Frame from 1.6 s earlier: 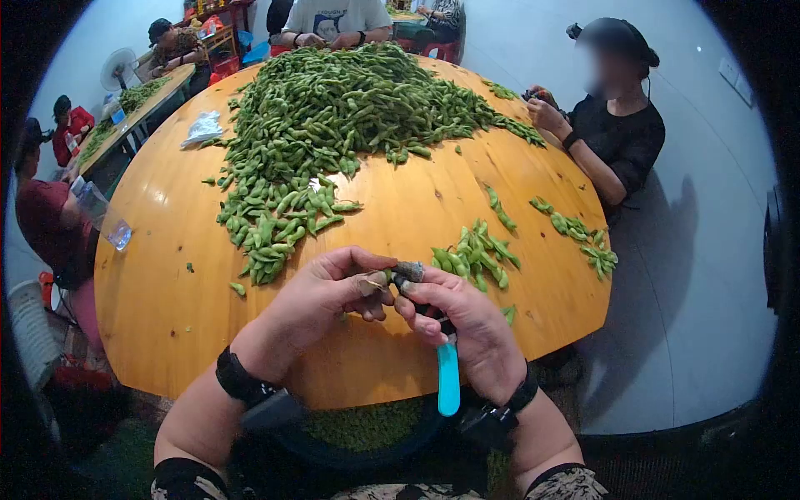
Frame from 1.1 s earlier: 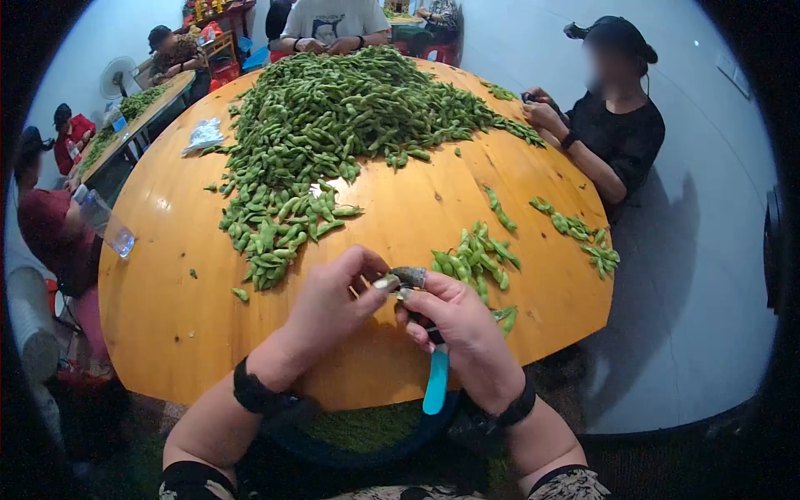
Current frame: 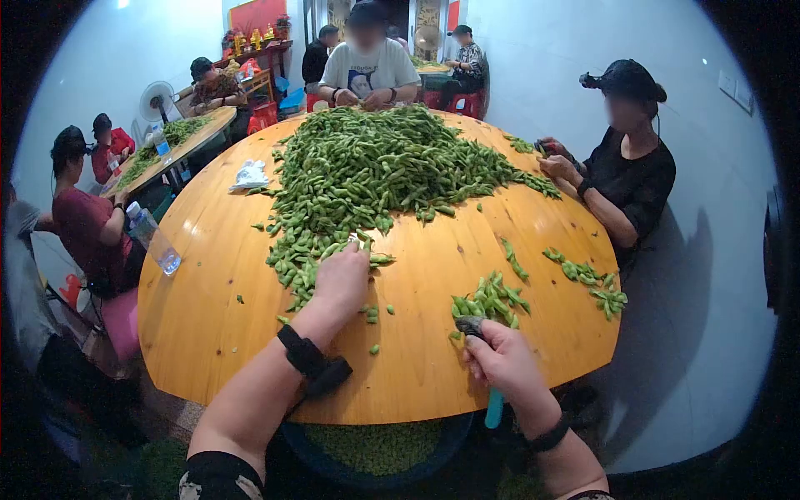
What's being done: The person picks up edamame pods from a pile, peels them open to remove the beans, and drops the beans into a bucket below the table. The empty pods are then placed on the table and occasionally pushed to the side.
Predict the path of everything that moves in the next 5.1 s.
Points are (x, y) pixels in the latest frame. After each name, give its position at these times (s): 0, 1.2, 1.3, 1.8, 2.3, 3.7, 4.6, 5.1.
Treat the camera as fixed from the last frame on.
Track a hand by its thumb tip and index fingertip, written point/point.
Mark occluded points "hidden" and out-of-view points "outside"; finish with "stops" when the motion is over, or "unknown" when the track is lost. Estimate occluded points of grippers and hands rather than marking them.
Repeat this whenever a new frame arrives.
small tool with turquoise handle: (495, 390) (438, 381) (436, 381) (439, 373) (458, 372) (520, 401) hidden hidden
green edamame pod: hidden hidden hidden (399, 314) (421, 307) (475, 311) hidden hidden
left hand: (360, 270)/(359, 265) (389, 332)/(404, 302) (389, 332)/(404, 302) (392, 323)/(403, 307) (373, 287)/(386, 284) (463, 327)/(460, 321) (437, 334)/(439, 328) (481, 325)/(480, 319)
right hand: (469, 339)/(460, 336) (413, 331)/(408, 340) (412, 329)/(407, 337) (416, 320)/(407, 323) (442, 318)/(434, 314) (490, 337)/(490, 333) (513, 331)/(512, 328) (513, 331)/(510, 326)

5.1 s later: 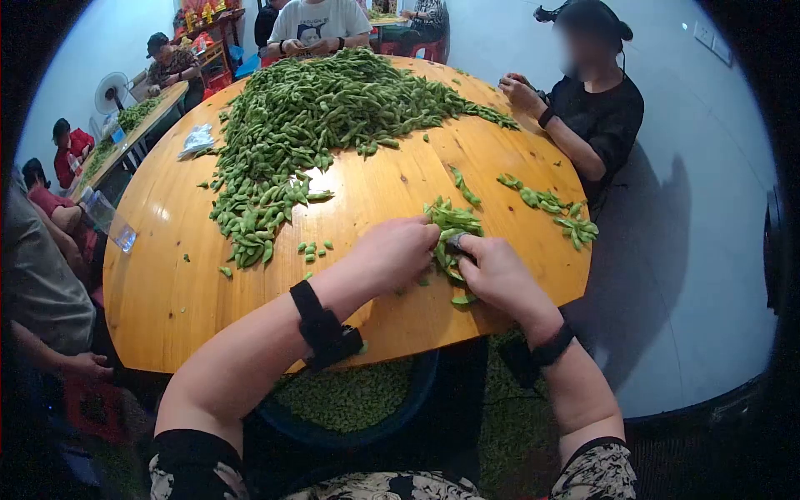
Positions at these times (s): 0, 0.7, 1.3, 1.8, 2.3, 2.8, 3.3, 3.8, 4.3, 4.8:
small tool with turquoise handle: hidden hidden hidden hidden hidden hidden hidden hidden (468, 355) (404, 316)
green edamame pod: (319, 196) (319, 196) (319, 196) (319, 196) (319, 196) (319, 196) (319, 196) (319, 196) (324, 196) (356, 248)
split edamame pod piece: (396, 284) (396, 284) (396, 284) (396, 284) (396, 284) (396, 284) (369, 261) (402, 263) (402, 263) hidden
left hand: (427, 254)/(426, 248) (422, 259)/(428, 249) (426, 263)/(432, 252) (405, 240)/(396, 234) (296, 321)/(300, 313) (314, 245)/(323, 230) (309, 290)/(321, 274) (348, 400)/(360, 386) (319, 206)/(321, 191) (351, 252)/(353, 236)
right hand: (462, 258)/(459, 253) (464, 258)/(459, 252) (449, 271)/(454, 258) (460, 253)/(467, 246) (410, 271)/(418, 267) (432, 271)/(439, 265) (379, 263)/(387, 261) (422, 307)/(419, 296) (427, 301)/(415, 293) (367, 257)/(363, 267)

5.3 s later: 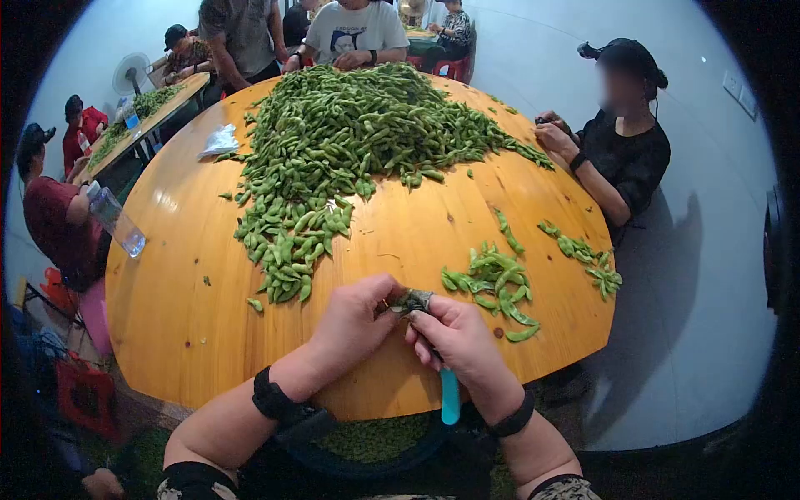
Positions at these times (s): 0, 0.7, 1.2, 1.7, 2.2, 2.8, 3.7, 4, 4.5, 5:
small tool with turquoise handle: (448, 371) (449, 366) (449, 374) (453, 370) (449, 368) (453, 366) (514, 342) (522, 348) (475, 357) (450, 351)
green edamame pod: (399, 306) (411, 297) (401, 290) (403, 289) (400, 298) (406, 295) hidden hidden hidden hidden
left hand: (401, 311)/(399, 296) (404, 305)/(406, 297) (400, 295)/(406, 286) (397, 304)/(409, 275) (393, 305)/(409, 278) (406, 294)/(412, 281) (399, 348)/(418, 333) (329, 235)/(341, 222) (336, 228)/(338, 222) (389, 279)/(391, 268)
right hand: (415, 315)/(409, 326) (422, 305)/(412, 307) (418, 315)/(405, 310) (416, 308)/(409, 315) (411, 311)/(407, 319) (418, 306)/(405, 304) (507, 281)/(500, 286) (514, 290)/(505, 291) (447, 296)/(433, 298) (415, 293)/(407, 302)

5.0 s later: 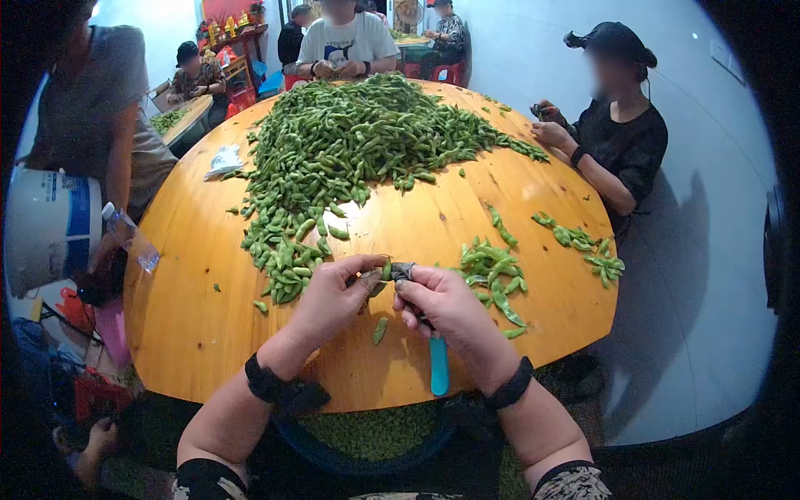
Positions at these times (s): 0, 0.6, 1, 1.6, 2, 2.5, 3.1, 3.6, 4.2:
small tool with turquoise handle: (436, 340) (434, 337) (434, 333) (437, 331) (432, 332) (429, 328) (432, 323) (427, 331) (426, 331)
green edamame pod: (386, 270) (382, 272) (383, 273) (380, 273) (382, 271) (381, 269) (386, 267) (378, 276) (376, 286)
left hand: (379, 275)/(381, 265) (377, 291)/(381, 263) (383, 286)/(384, 264) (371, 270)/(387, 254) (378, 272)/(380, 268) (373, 270)/(380, 258) (366, 274)/(368, 251) (373, 293)/(375, 253) (386, 306)/(388, 258)
right hand: (399, 285)/(392, 295) (394, 287)/(386, 296) (400, 278)/(391, 283) (403, 277)/(397, 284) (397, 280)/(392, 287) (399, 273)/(392, 277) (407, 266)/(398, 268) (388, 281)/(384, 286) (387, 285)/(386, 293)

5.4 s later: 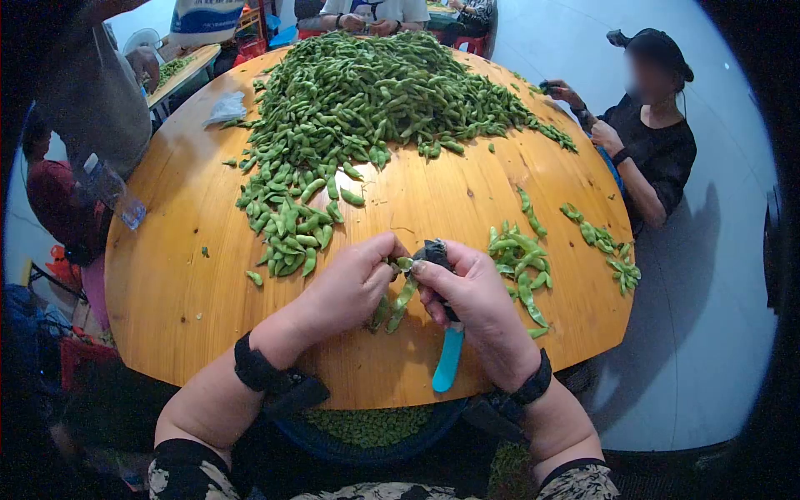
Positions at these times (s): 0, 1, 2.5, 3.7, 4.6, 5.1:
small tool with turquoise handle: (454, 331) (458, 334) (441, 356) (499, 315) (457, 336) (450, 346)
green edamame pod: (404, 266) (405, 253) (402, 255) (421, 271) hidden hidden
green edamame pod: (379, 315) (379, 315) (379, 315) (377, 321) (374, 239) hidden
left hand: (386, 268)/(400, 263) (405, 267)/(400, 263) (399, 257)/(414, 236) (360, 309)/(365, 305) (384, 251)/(395, 219) (381, 273)/(401, 228)
right hand: (417, 263)/(420, 275) (414, 279)/(418, 279) (407, 279)/(419, 267) (497, 238)/(478, 248) (423, 272)/(409, 271) (407, 282)/(399, 287)

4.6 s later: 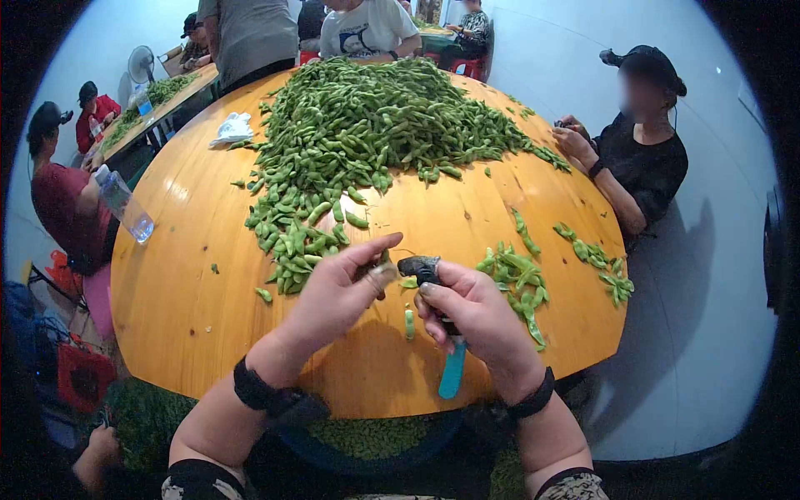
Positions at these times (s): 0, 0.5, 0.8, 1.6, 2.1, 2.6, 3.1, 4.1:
small tool with turquoise handle: (456, 346) (450, 356) (448, 354) (440, 346) (437, 347) (445, 339) (433, 335) (440, 342)
green edamame pod: (381, 259) hidden hidden (394, 268) (391, 265) (401, 254) (407, 247) (403, 262)
left hand: (389, 270)/(399, 240) (385, 290)/(404, 248) (388, 291)/(409, 254) (377, 262)/(399, 255) (383, 264)/(392, 257) (370, 246)/(386, 241) (377, 256)/(392, 246) (395, 280)/(385, 283)
right hand: (425, 288)/(412, 288) (410, 297)/(403, 302) (416, 294)/(405, 290) (413, 282)/(402, 276) (411, 282)/(402, 274) (428, 267)/(418, 259) (406, 264)/(407, 268) (411, 281)/(411, 288)

